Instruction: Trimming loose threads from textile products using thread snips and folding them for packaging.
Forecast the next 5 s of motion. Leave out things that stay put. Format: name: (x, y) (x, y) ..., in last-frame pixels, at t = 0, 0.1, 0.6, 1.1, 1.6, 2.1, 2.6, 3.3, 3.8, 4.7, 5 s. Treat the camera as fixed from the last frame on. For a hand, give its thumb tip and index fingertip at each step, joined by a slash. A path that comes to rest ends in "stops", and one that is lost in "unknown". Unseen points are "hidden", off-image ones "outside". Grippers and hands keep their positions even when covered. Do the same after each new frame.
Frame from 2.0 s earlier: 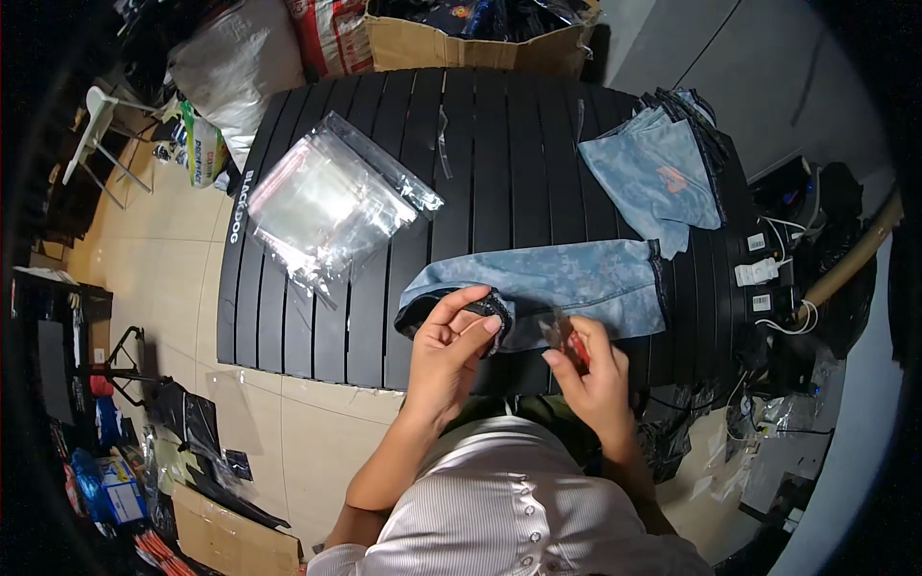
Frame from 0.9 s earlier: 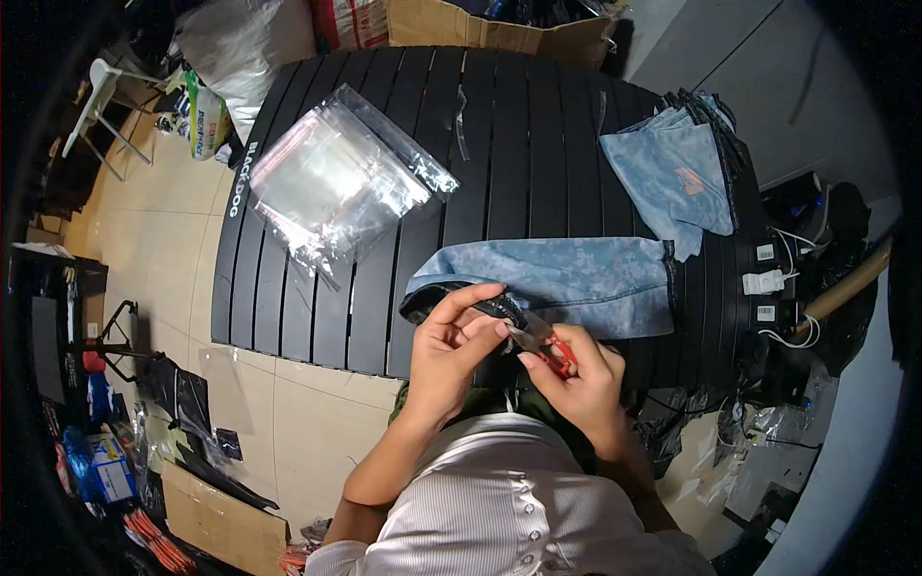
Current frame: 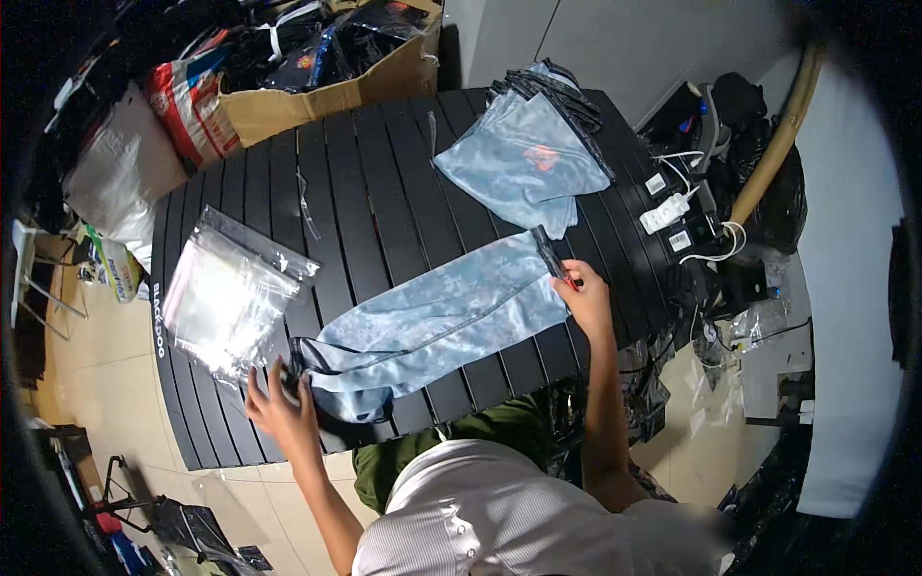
camouflage arm sleeve with light blue lining: (429, 323) (431, 322) (407, 345) (372, 364) stops
red thread snips: (563, 272) (563, 272) (584, 320) (514, 341) (464, 398) (472, 389) (479, 380) (475, 363) (475, 374) (525, 308) (576, 293)
left hand: (300, 380)/(279, 360) (317, 361)/(298, 340) (512, 330)/(499, 354) (418, 359)/(443, 356) (418, 381)/(450, 379) (434, 389)/(446, 369) (436, 390)/(444, 375) (436, 387)/(438, 376) (454, 405)/(447, 386) (429, 383)/(430, 369) (419, 380)/(427, 356)
right hand: (557, 278)/(566, 266) (554, 279)/(561, 269) (552, 329)/(547, 324) (506, 349)/(502, 319) (453, 374)/(457, 366) (466, 371)/(468, 355) (457, 365)/(458, 367) (460, 355)/(469, 361) (461, 368)/(478, 367) (517, 308)/(524, 292) (569, 304)/(572, 294)

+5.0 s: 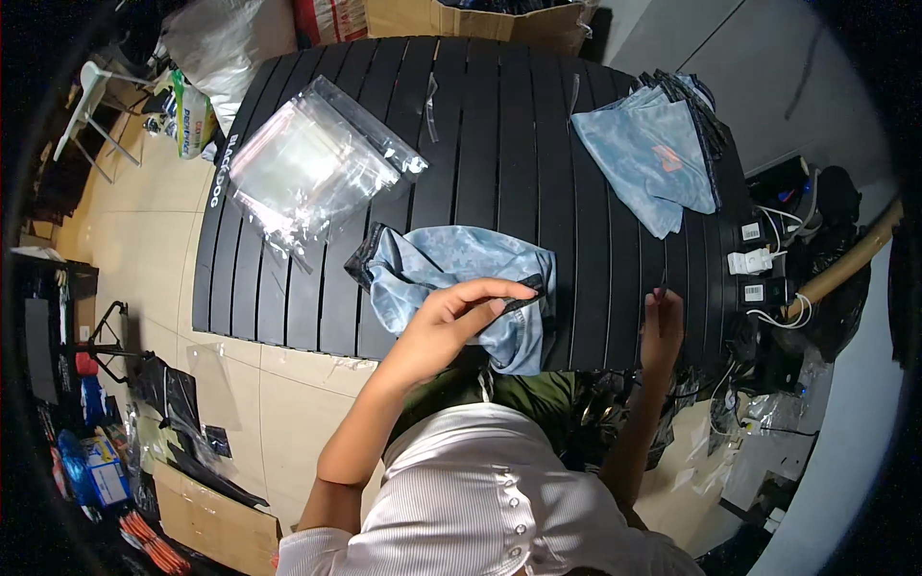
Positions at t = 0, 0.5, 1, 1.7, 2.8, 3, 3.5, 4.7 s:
camouflage arm sleeve with light blue lining: (458, 269) (454, 275) (467, 262) (478, 273) (468, 268) (460, 279) (468, 291) (522, 223)
red thread snips: (663, 289) (582, 328) (586, 338) (592, 352) (648, 301) (646, 297) (654, 316) (654, 316)
left hand: (505, 307)/(522, 286) (510, 343)/(522, 281) (480, 305)/(484, 276) (453, 282)/(451, 279) (478, 329)/(491, 313) (492, 365)/(496, 352) (587, 385)/(599, 349) (518, 307)/(548, 275)
right hand: (650, 298)/(653, 291) (548, 336)/(560, 314) (547, 335)/(564, 336) (546, 346)/(560, 343) (639, 295)/(655, 289) (637, 293)/(651, 281) (523, 330)/(518, 342) (532, 153)/(517, 156)

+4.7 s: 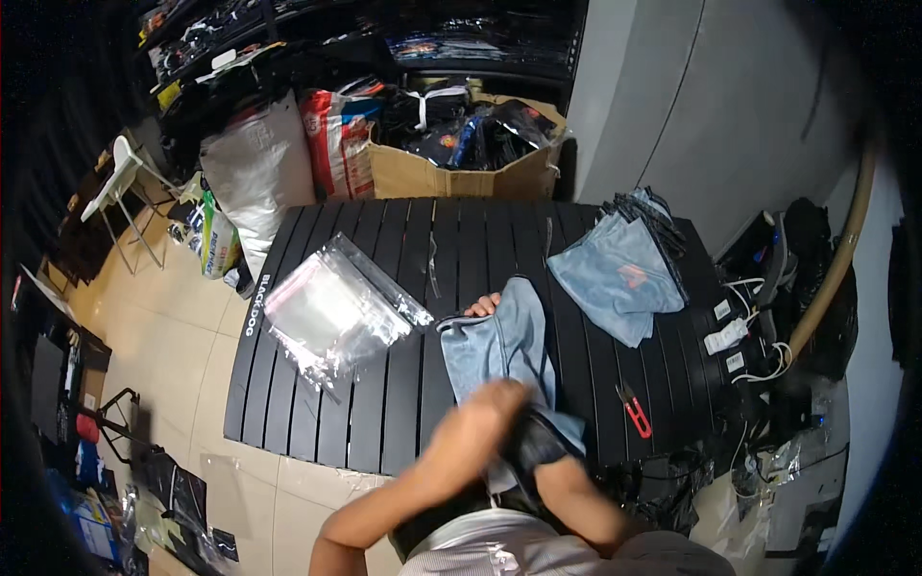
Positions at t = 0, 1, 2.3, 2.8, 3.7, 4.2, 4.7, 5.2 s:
camouflage arm sleeve with light blue lining: (501, 360) (474, 413) (490, 395) (501, 385) (493, 385) (491, 382) (489, 398) (492, 397)
red thread snips: (634, 410) hidden (616, 374) (477, 445) (491, 424) (496, 412) (507, 415) (478, 440)
left hand: (502, 425)/(522, 397) (277, 372)/(297, 365) (417, 425)/(420, 407) (438, 435)/(452, 420) (464, 441)/(447, 414) (472, 449)/(482, 438) (463, 451)/(466, 422) (460, 449)/(466, 422)
right hand: (506, 299)/(493, 304) (687, 376)/(677, 345) (636, 368)/(626, 362) (459, 435)/(458, 423) (476, 421)/(479, 422) (481, 418)/(485, 422) (522, 426)/(522, 415) (499, 452)/(498, 436)

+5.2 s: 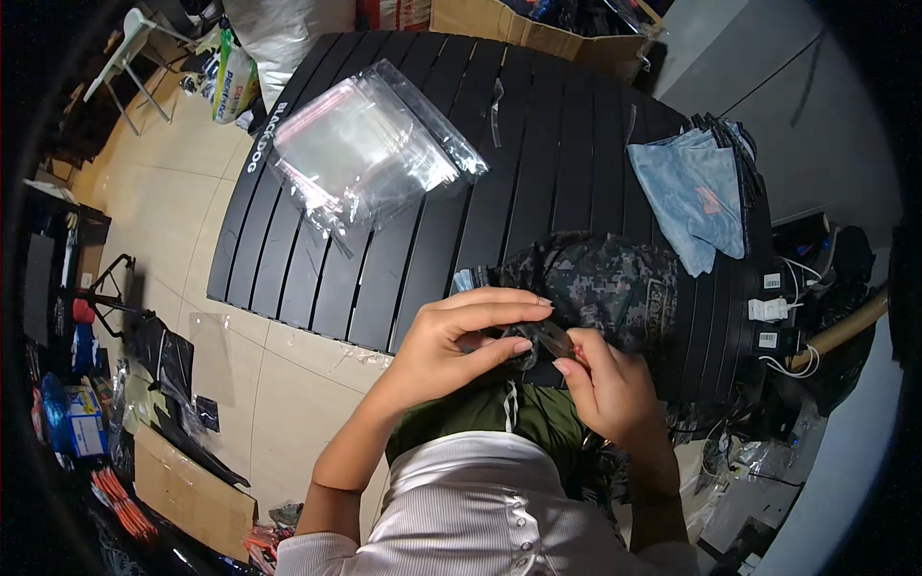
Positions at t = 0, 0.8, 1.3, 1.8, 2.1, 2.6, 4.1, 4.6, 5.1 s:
camouflage arm sleeve with light blue lining: (583, 288) (578, 290) (579, 288) (575, 286) (576, 287) (575, 286) (564, 269) (558, 272) (569, 286)
red thread snips: (562, 344) (568, 347) (561, 345) (555, 344) (545, 345) (539, 343) (575, 295) (576, 297) hidden
left hand: (522, 345)/(543, 312) (483, 301)/(497, 281) (487, 316)/(499, 283) (493, 319)/(500, 295) (496, 318)/(502, 294) (493, 311)/(500, 292) (501, 339)/(489, 316) (503, 344)/(512, 338) (509, 340)/(515, 342)
right hand: (563, 360)/(567, 339) (559, 358)/(566, 339) (547, 355)/(554, 339) (540, 355)/(552, 338) (528, 354)/(547, 338) (525, 352)/(541, 338) (515, 310)/(559, 300) (516, 315)/(560, 308) (523, 377)/(559, 383)

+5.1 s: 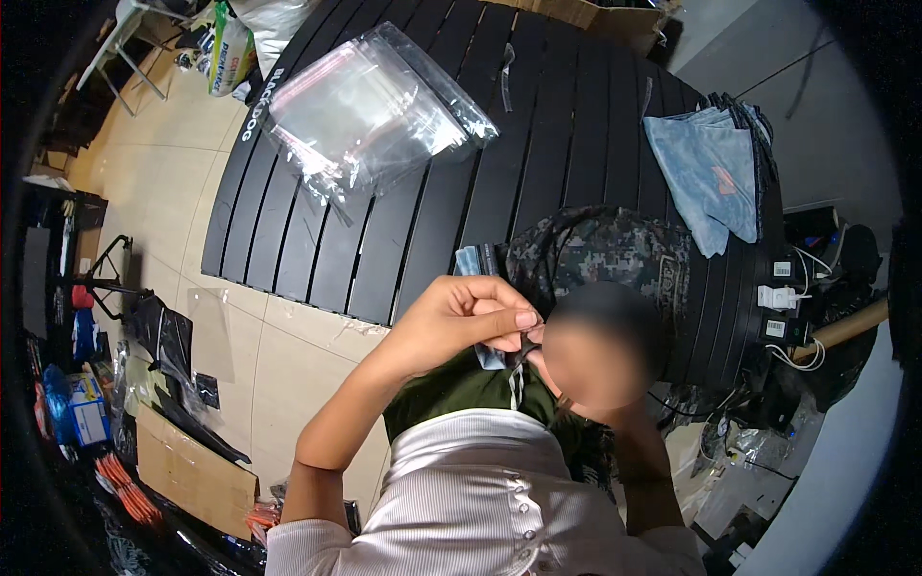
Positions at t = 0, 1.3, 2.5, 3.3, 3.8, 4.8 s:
camouflage arm sleeve with light blue lining: (583, 259) (590, 274) (585, 282) (555, 288) (544, 288) (531, 274)
red thread snips: hidden hidden hidden (724, 304) (712, 260) (699, 294)
left hand: (523, 315)/(529, 317) (543, 339)/(549, 339) (303, 260)/(297, 258) (387, 263)/(398, 255) (368, 249)/(409, 255) (659, 277)/(668, 262)
right hand: (536, 355)/(575, 364) (562, 367)/(588, 358) (686, 293)/(690, 300) (708, 302)/(709, 304) (698, 261)/(699, 270) (680, 320)/(669, 301)

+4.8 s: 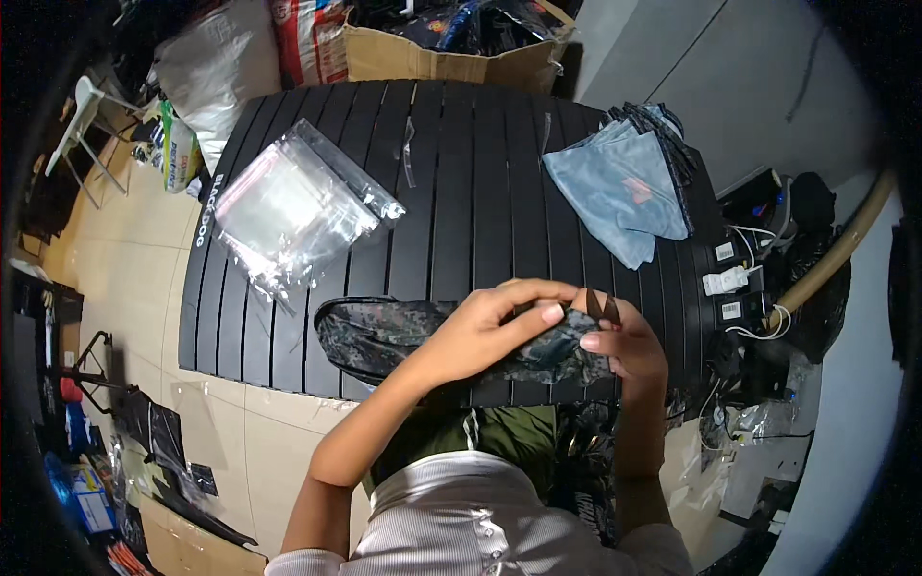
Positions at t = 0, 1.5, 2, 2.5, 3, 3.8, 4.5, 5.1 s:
camouflage arm sleeve with light blue lining: (439, 334) (410, 342) (429, 342) (447, 341) (494, 353) (489, 354) (493, 344) (456, 344)
red thread snips: (602, 312) (585, 347) (595, 331) (606, 359) (637, 373) (613, 348) (638, 339) (652, 334)
left hand: (546, 310)/(560, 292) (530, 341)/(533, 316) (527, 320)/(532, 312) (556, 325)/(548, 320) (604, 323)/(585, 329) (599, 324)/(585, 317) (468, 256)/(458, 260) (311, 346)/(316, 358)
right hand: (585, 342)/(576, 326) (550, 345)/(537, 329) (564, 331)/(547, 326) (584, 344)/(582, 349) (627, 373)/(644, 367) (595, 352)/(623, 368) (625, 331)/(643, 347) (593, 336)/(599, 330)

